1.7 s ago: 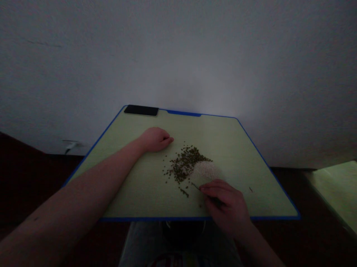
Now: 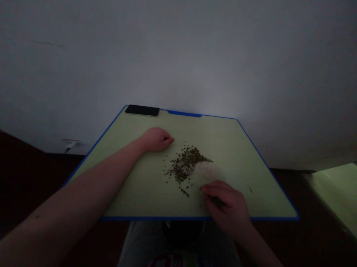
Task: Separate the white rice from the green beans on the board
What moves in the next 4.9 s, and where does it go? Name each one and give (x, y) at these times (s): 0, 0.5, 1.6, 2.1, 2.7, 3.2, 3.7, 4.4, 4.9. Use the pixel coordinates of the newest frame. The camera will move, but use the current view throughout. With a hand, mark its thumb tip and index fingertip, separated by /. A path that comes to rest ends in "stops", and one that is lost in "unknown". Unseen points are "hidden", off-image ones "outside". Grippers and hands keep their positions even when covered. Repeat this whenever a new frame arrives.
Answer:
metal fork: (201, 190) (202, 191) (201, 185) (197, 186) (201, 192) (191, 187) (206, 195) (204, 203) (199, 196)
small cluster of green beans: (185, 191) (185, 191) (185, 191) (185, 191) (185, 191) (184, 192) (182, 207) stops
right hand: (209, 193)/(200, 195) (210, 195)/(200, 196) (208, 189)/(199, 189) (204, 190)/(195, 190) (204, 197)/(197, 194) (194, 189)/(186, 188) (211, 197)/(203, 196) (210, 208)/(199, 200) (203, 201)/(194, 192)

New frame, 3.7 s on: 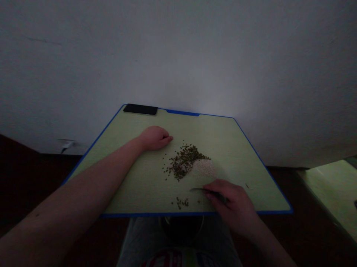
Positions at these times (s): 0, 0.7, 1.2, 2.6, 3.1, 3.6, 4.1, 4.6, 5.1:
metal fork: (204, 191) (202, 199) (197, 192) (190, 195) (201, 197) (192, 196) (197, 200) (201, 182) (203, 180)
small cluster of green beans: (181, 202) (181, 202) (182, 204) (184, 210) (182, 211) (182, 212) hidden hidden hidden
right hand: (209, 193)/(201, 192) (208, 203)/(198, 196) (201, 196)/(192, 189) (194, 197)/(184, 193) (206, 200)/(196, 194) (196, 198)/(186, 193) (202, 203)/(193, 198) (205, 186)/(196, 181) (208, 186)/(198, 180)

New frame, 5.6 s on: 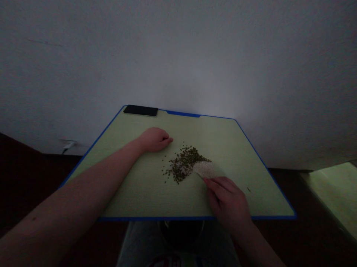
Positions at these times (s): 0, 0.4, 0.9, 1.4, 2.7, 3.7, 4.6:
metal fork: (204, 179) (196, 185) (196, 186) (197, 185) (202, 183) (202, 183) (197, 189)
right hand: (210, 187)/(202, 181) (202, 190)/(194, 185) (202, 193)/(194, 188) (204, 191)/(195, 186) (209, 189)/(198, 185) (209, 188)/(200, 185) (203, 194)/(195, 191)

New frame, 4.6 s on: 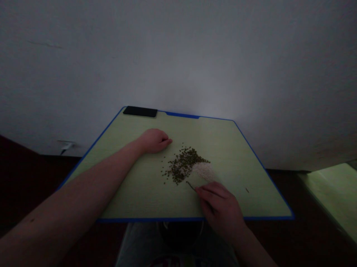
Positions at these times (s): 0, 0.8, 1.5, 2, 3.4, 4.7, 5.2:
metal fork: (196, 190) (197, 182) (197, 186) (196, 185) (198, 184) (193, 188) (197, 187)
right hand: (202, 195)/(194, 192) (203, 188)/(195, 184) (204, 191)/(195, 188) (203, 190)/(193, 187) (205, 187)/(196, 185) (199, 191)/(189, 189) (203, 190)/(193, 188)

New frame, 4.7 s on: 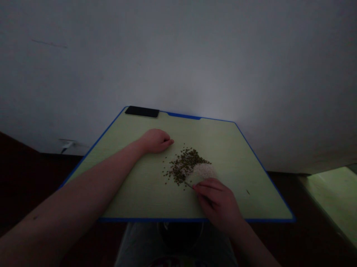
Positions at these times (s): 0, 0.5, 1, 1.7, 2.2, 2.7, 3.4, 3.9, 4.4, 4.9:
metal fork: (194, 188) (198, 187) (192, 189) (189, 192) (190, 192) (187, 189) (180, 189) (198, 189) (195, 198) (192, 196)
small cluster of green beans: hidden (181, 189) (181, 190) (181, 192) (182, 193) (180, 192) (179, 201) (183, 207) (183, 213) (178, 210)
right hand: (200, 192)/(190, 189) (204, 190)/(194, 189) (197, 192)/(187, 191) (196, 198)/(186, 195) (197, 197)/(187, 194) (193, 192)/(184, 191) (183, 193)/(174, 186) (203, 194)/(194, 184) (201, 203)/(190, 193) (199, 200)/(188, 193)

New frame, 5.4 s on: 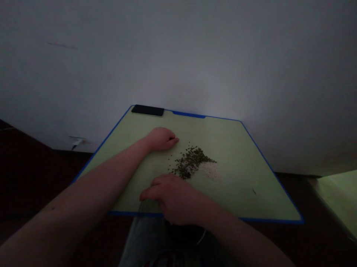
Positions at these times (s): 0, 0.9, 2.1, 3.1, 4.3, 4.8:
metal fork: (146, 199) (189, 197) (211, 188) (204, 188) (201, 190) (199, 192)
right hand: (157, 202)/(139, 202) (198, 195)/(182, 196) (220, 195)/(210, 190) (214, 196)/(203, 189) (211, 197)/(200, 193) (209, 199)/(198, 194)

